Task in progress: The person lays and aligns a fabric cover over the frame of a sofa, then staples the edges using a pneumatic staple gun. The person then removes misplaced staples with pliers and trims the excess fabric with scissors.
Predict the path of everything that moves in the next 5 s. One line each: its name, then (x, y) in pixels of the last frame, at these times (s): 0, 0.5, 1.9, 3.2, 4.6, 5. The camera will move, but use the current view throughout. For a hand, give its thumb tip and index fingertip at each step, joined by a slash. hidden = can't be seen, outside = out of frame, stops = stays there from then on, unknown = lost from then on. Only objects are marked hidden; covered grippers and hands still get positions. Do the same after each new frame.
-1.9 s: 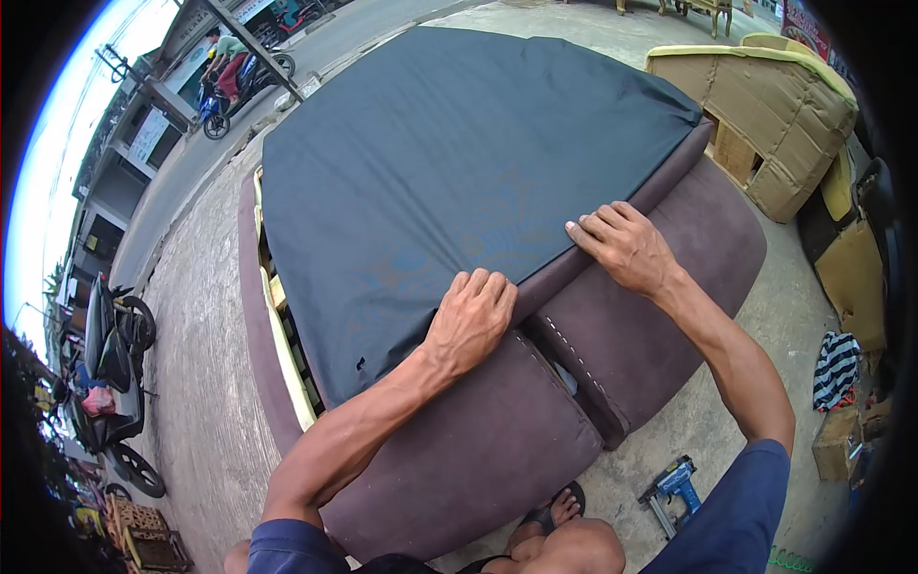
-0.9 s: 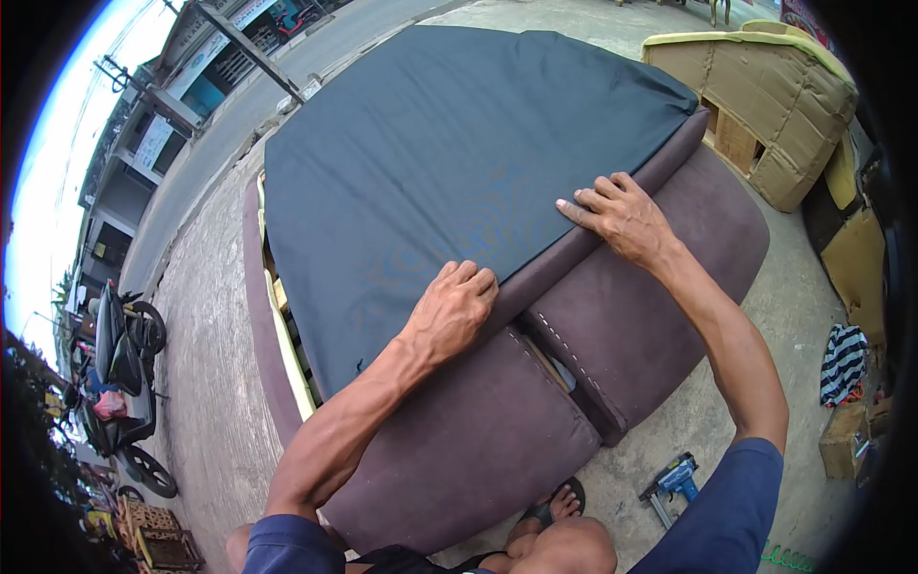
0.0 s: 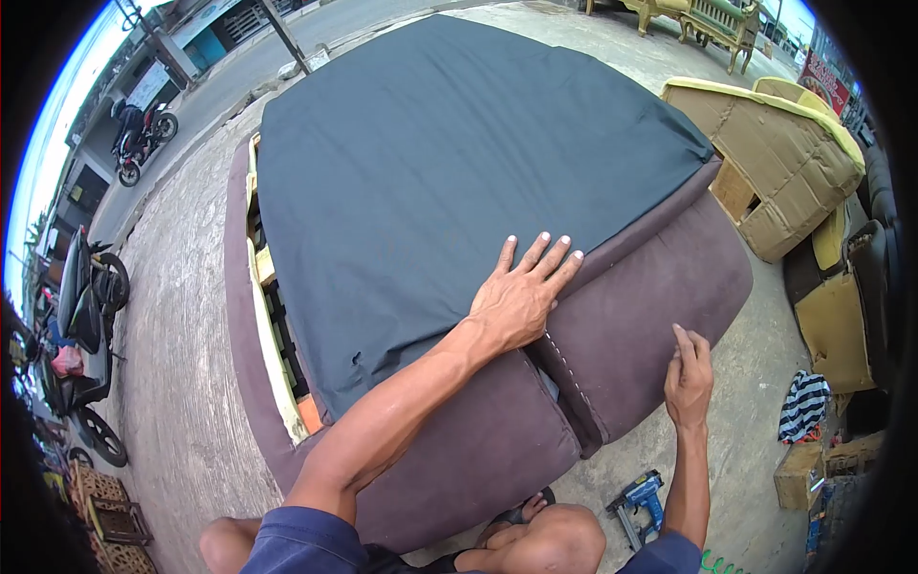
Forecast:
dark grey fabric cover: (445, 172) (436, 184) (379, 197) (353, 208) (320, 219) (316, 219)
blue pneumatic staple gun: (638, 502) (634, 506) (572, 281) (423, 333) (348, 390) (352, 386)
left hand: (552, 298)/(576, 255) (550, 297)/(577, 254) (427, 338)/(439, 305) (418, 360)/(418, 354) (373, 370)/(358, 350) (365, 367)/(359, 361)
right hand: (681, 358)/(677, 327) (643, 510)/(666, 488) (622, 259)/(634, 270) (533, 300)/(553, 312) (476, 357)/(494, 376) (482, 357)/(496, 370)

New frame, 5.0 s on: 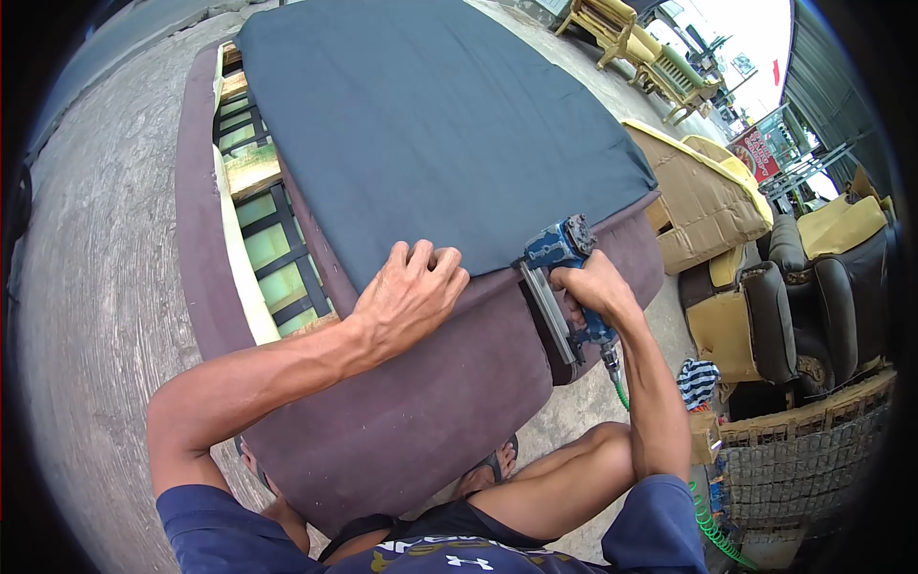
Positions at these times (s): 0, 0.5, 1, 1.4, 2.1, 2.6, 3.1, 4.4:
dark grey fabric cover: (426, 129) (414, 145) (404, 143) (400, 145) (404, 157) (394, 157) stops
blue pneumatic staple gun: (559, 276) (558, 270) (555, 272) (555, 275) (509, 301) (480, 300) (502, 298) (518, 290)
left hand: (433, 288)/(432, 280) (379, 321)/(377, 312) (380, 308)/(380, 303) (382, 330)/(371, 325) (382, 343)/(371, 340) (396, 350)/(385, 338) (394, 329)/(383, 319) (393, 301)/(402, 277)
right hand: (559, 282)/(564, 294) (562, 279)/(564, 286) (560, 280)/(562, 287) (559, 280)/(562, 285) (516, 317)/(531, 337) (488, 321)/(507, 344) (508, 322)/(506, 319) (523, 315)/(523, 311)

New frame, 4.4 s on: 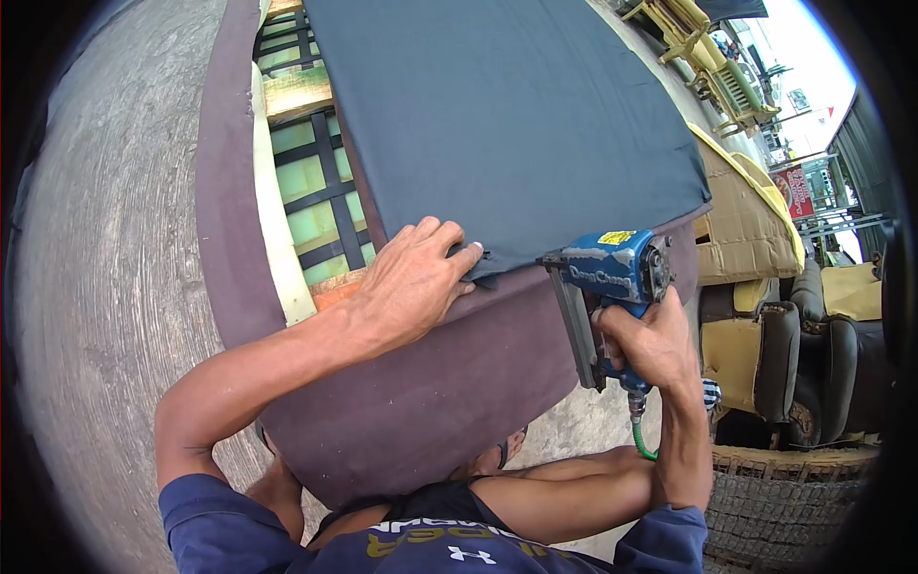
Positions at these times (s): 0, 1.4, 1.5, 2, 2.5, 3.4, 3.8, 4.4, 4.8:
dark grey fabric cover: (491, 112) (486, 109) (485, 110) (495, 115) (512, 117) (521, 92) (551, 82) (530, 95) (532, 92)
blue pneumatic staple gun: (607, 290) (564, 290) (569, 290) (582, 296) (509, 392) (461, 421) stops
left hand: (458, 270)/(473, 245) (450, 281)/(453, 252) (446, 276)/(453, 255) (470, 274)/(472, 252) (449, 255)/(449, 243) (468, 237)/(463, 225) (483, 218)/(478, 209) (431, 293)/(446, 271) (446, 307)/(471, 268)
right hand: (605, 317)/(602, 312) (562, 320)/(569, 342) (571, 320)/(576, 337) (584, 325)/(590, 340) (520, 409)/(505, 407) (499, 348)/(499, 304) (507, 264)/(509, 239) (492, 267)/(512, 252) (495, 272)/(498, 263)

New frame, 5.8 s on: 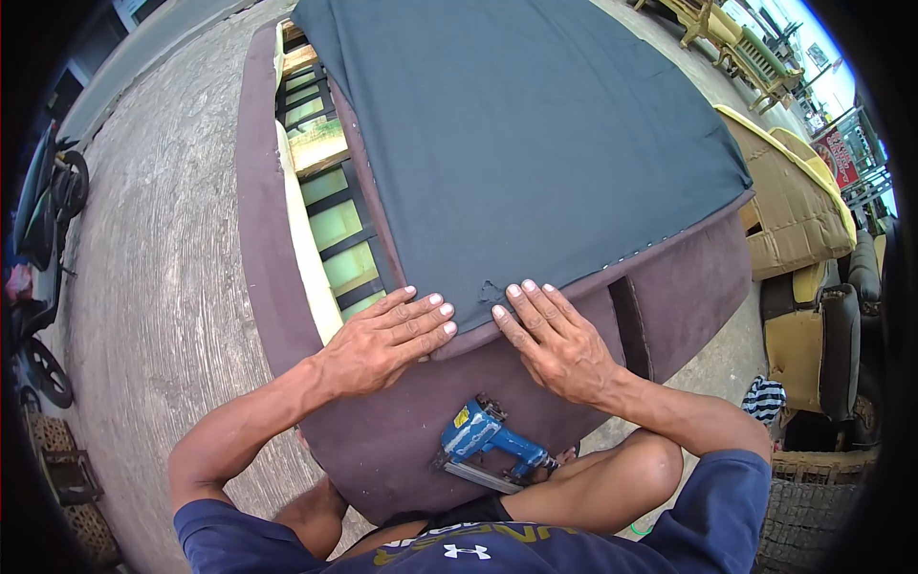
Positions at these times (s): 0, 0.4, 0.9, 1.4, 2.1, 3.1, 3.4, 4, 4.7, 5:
dark grey fabric cover: (509, 132) (505, 134) (502, 152) (476, 153) (468, 121) (494, 136) (487, 129) (473, 126) (460, 115) (452, 114)
blue pneumatic staple gun: (482, 441) (483, 438) (508, 446) (466, 379) (546, 344) (625, 289) (613, 290) (586, 309) (557, 318) (527, 334)
left hand: (420, 357)/(453, 327) (419, 358)/(445, 331) (418, 353)/(442, 341) (414, 344)/(417, 343) (477, 308)/(501, 271) (514, 350)/(550, 287) (495, 363)/(530, 295) (471, 373)/(509, 302) (430, 367)/(478, 319) (422, 359)/(460, 322)
right hand: (528, 346)/(504, 310) (513, 456)/(522, 433) (519, 463)/(524, 460) (469, 414)/(476, 405) (552, 381)/(561, 360) (629, 311)/(628, 309) (615, 317)/(616, 320) (586, 337)/(589, 329) (553, 342)/(565, 351) (520, 357)/(536, 353)

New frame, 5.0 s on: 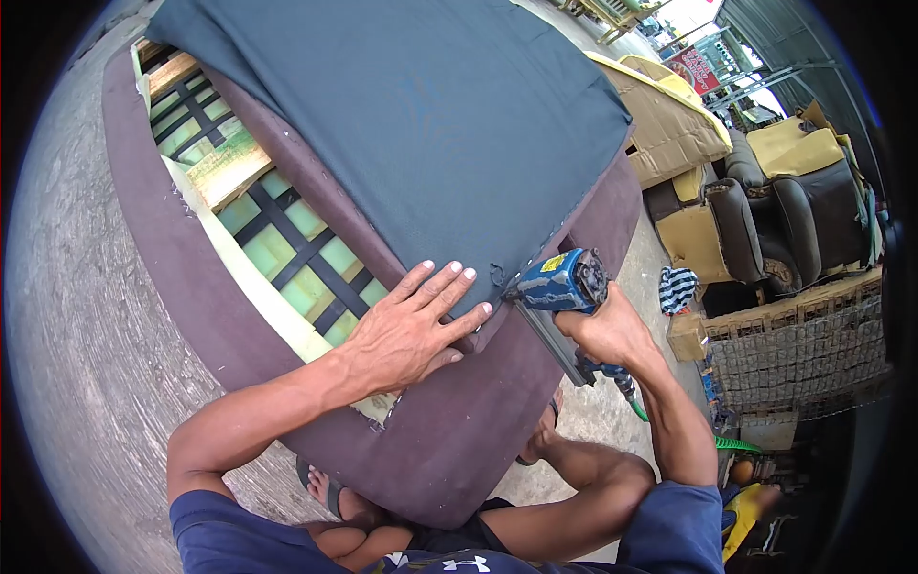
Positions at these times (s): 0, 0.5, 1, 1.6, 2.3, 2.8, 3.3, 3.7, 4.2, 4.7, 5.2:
dark grey fabric cover: (423, 108) (450, 106) (458, 37) (384, 79) (384, 79) (400, 114) (390, 87) (382, 80) (399, 81) stops
blue pneumatic staple gun: (562, 297) (575, 306) (775, 326) (826, 263) (699, 146) (618, 178) (661, 168) hidden hidden hidden hidden
left hand: (457, 358)/(489, 309) (452, 307)/(463, 269) (462, 337)/(439, 294) (795, 287)/(773, 293) (702, 173)/(690, 171) (626, 133)/(613, 123) (627, 131)/(623, 121) (627, 130)/(623, 119) (632, 130)/(629, 120) (624, 125)/(625, 124) (625, 136)/(625, 128)
right hand: (564, 317)/(561, 310) (584, 326)/(587, 329) (811, 314)/(805, 317) (841, 267)/(835, 273) (697, 156)/(690, 156) (614, 189)/(611, 178) (627, 109)/(612, 107) (629, 114)/(619, 96) (638, 113)/(632, 108) (647, 113)/(648, 97) (635, 125)/(630, 120)

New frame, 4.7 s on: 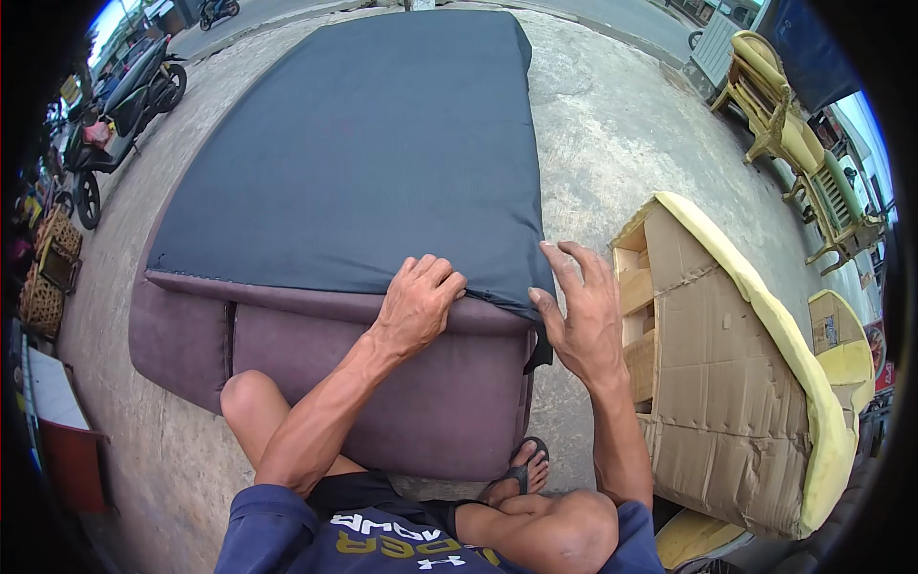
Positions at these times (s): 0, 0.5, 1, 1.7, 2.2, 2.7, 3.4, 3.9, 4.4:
dark grey fabric cover: (376, 158) (379, 157) (374, 163) (377, 182) (380, 159) (383, 182) (376, 197) (378, 187) (380, 190)
blue pneumatic staple gun: hidden hidden hidden hidden hidden (627, 313) (553, 326) (535, 322) (534, 319)
left hand: (457, 288)/(457, 287) (444, 310)/(462, 297) (479, 331)/(496, 299) (490, 331)/(505, 304) (491, 331)/(507, 304) (489, 330)/(509, 305) (487, 334)/(505, 303) (458, 319)/(474, 293) (403, 305)/(420, 290)
right hand: (540, 288)/(554, 244) (528, 316)/(512, 295) (532, 329)/(514, 298) (574, 486)/(580, 476) (587, 493)/(595, 494) (595, 296)/(603, 320) (517, 307)/(524, 344) (495, 312)/(501, 343) (492, 308)/(496, 335)

